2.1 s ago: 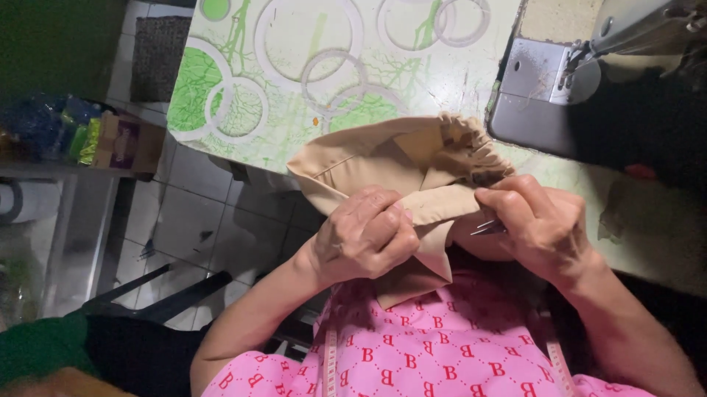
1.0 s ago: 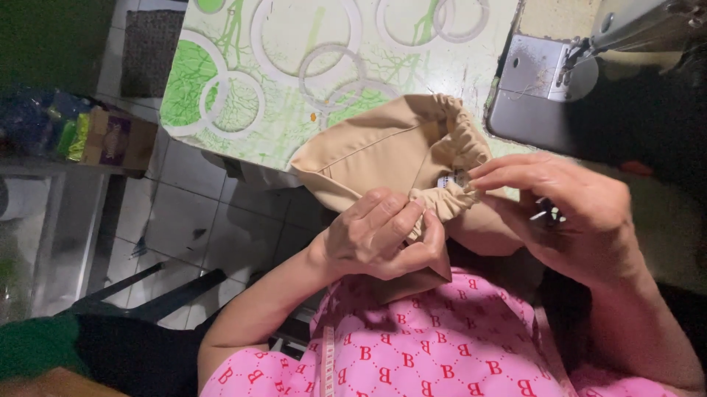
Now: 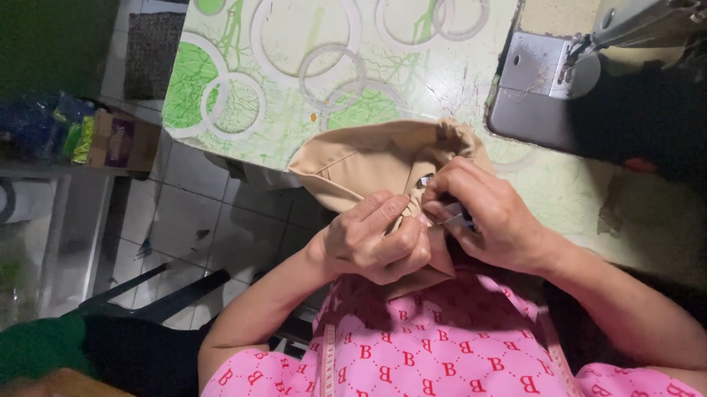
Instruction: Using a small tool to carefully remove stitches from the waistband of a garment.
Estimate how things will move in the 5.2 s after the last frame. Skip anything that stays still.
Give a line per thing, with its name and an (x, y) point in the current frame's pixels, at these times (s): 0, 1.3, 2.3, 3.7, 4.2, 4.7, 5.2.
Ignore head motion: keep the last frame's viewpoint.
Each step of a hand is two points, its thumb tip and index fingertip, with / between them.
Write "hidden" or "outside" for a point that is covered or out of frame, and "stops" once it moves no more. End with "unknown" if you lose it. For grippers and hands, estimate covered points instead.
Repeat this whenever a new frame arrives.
tan garment with elastic waistband: (403, 185) (395, 189) (417, 183) (419, 194) stops
small black thread snips: (462, 218) (472, 152) (505, 121) (472, 174) (465, 176) (505, 183) (476, 192)
left hand: (419, 229)/(417, 231) (391, 184)/(388, 163) (431, 159)/(420, 162) (433, 152)/(430, 173) (430, 155)/(429, 176) stops
right hand: (434, 204)/(435, 202) (441, 168)/(437, 158) (465, 140)/(477, 148) (459, 191)/(467, 172) (455, 195)/(460, 177) (445, 187)/(458, 166) (458, 184)/(443, 181)

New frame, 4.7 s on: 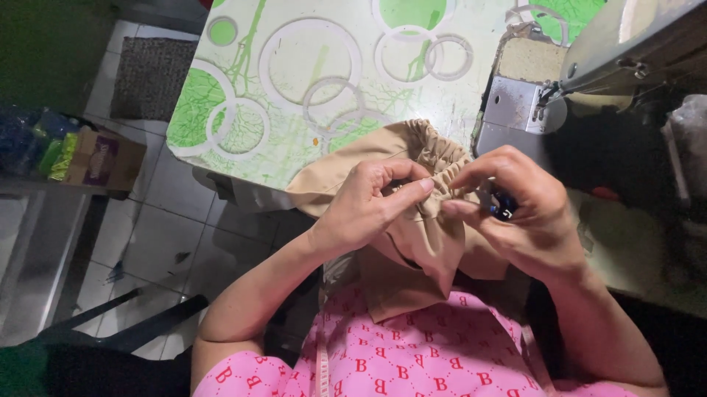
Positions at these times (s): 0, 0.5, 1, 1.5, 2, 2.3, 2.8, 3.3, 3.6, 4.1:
tan garment with elastic waistband: (415, 215) (418, 215) (424, 217) (424, 219) (425, 218) (427, 220) (428, 220) (423, 222) (419, 220) (379, 214)
small black thread snips: (497, 204) (471, 212) (517, 197) (495, 212) (480, 210) (505, 216) (515, 206) (458, 214) (531, 188) (458, 178)
left hand: (430, 182)/(433, 198) (429, 179)/(429, 199) (428, 177)/(423, 201) (433, 176)/(414, 203) (435, 178)/(424, 203) (436, 180)/(428, 203) (436, 178)/(424, 206) (430, 184)/(420, 209) (416, 180)/(396, 206) (360, 198)/(345, 188)
right hand: (445, 207)/(456, 188) (455, 205)/(442, 202) (471, 187)/(473, 182) (473, 194)/(478, 182) (473, 210)/(458, 193) (473, 200)/(472, 190) (459, 209)/(468, 174) (447, 198)/(458, 197) (484, 170)/(499, 174) (423, 192)/(459, 180)

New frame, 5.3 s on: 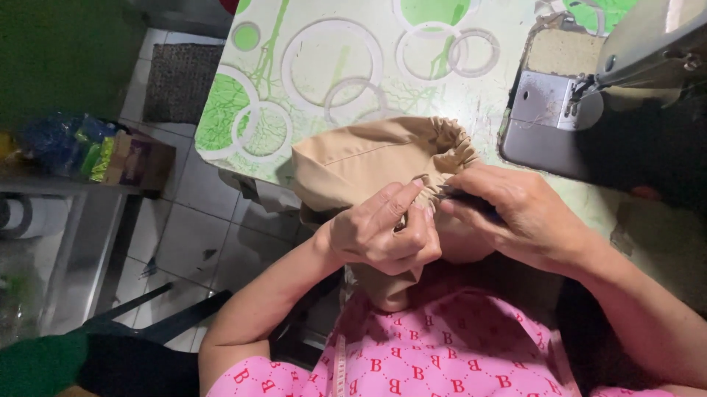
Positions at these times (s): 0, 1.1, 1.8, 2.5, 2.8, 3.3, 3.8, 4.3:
tan garment with elastic waistband: (392, 182) (392, 183) (395, 184) (397, 183) (400, 184) (398, 186) (397, 188) (411, 234)
small black thread snips: (466, 198) (465, 199) (468, 205) (467, 203) (487, 194) (454, 211) (476, 189) (510, 158)
left hand: (430, 218)/(426, 222) (432, 229)/(430, 226) (432, 239)/(433, 226) (429, 228)/(437, 222) (437, 234)/(434, 225) (434, 248)/(431, 234) (433, 234)/(431, 233) (416, 227)/(409, 212)
right hand: (446, 212)/(449, 198) (448, 211)/(444, 203) (448, 216)/(450, 206) (445, 209)/(447, 202) (456, 202)/(453, 198) (449, 223)/(443, 200) (448, 202)/(443, 195) (488, 172)/(481, 177)

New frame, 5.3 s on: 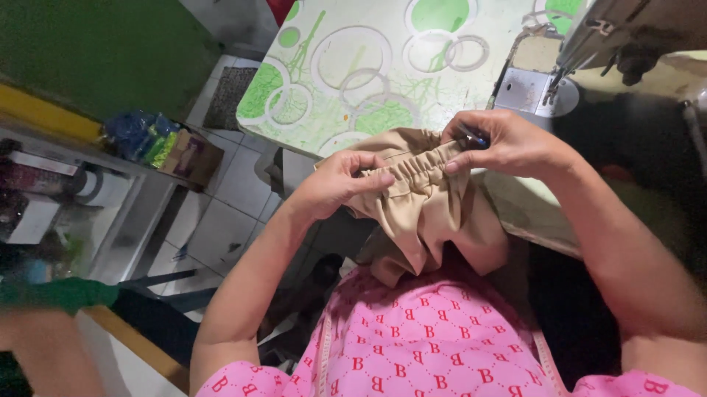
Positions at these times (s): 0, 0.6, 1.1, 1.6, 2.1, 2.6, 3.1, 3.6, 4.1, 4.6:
tan garment with elastic waistband: (422, 201) (415, 195) (413, 210) (397, 220) (401, 232) (394, 234) (381, 223) (379, 219) (383, 214) (388, 215)
small black thread snips: (472, 136) (479, 129) (469, 142) (481, 131) (464, 162) (465, 165) (460, 165) (455, 170) (477, 137) (468, 148)
left hand: (399, 178)/(394, 177) (375, 184)/(371, 178) (382, 192)/(386, 188) (349, 220)/(350, 211) (362, 228)/(372, 230) (357, 234)/(355, 237) (330, 202)/(342, 189) (351, 219)/(341, 206) (331, 221)/(326, 214) (345, 219)/(347, 218)
right hand: (446, 170)/(448, 150) (461, 157)/(462, 145) (441, 177)/(438, 158) (455, 165)/(462, 151) (445, 189)/(438, 178) (449, 193)/(436, 177) (440, 194)/(431, 175) (431, 195)/(430, 182) (451, 159)/(465, 155) (445, 173)/(449, 164)

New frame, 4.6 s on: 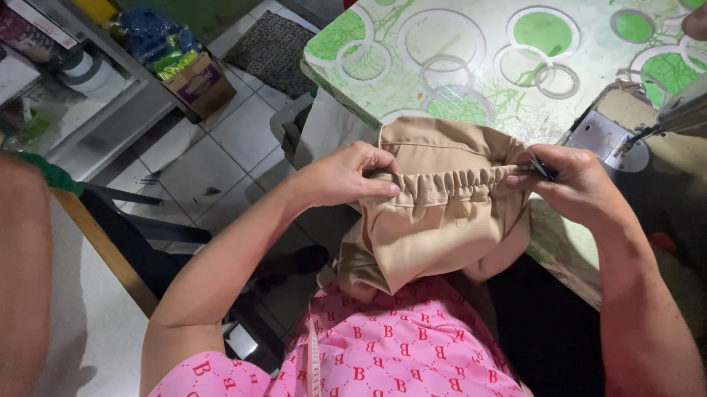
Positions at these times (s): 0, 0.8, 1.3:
tan garment with elastic waistband: (440, 204) (388, 136) (520, 16)
small black thread snips: (542, 168) (533, 109) hidden
left hand: (402, 192)/(402, 191) (318, 56)/(355, 44) unknown
right hand: (508, 184)/(515, 177) (502, 117)/(538, 122) (599, 81)/(574, 72)

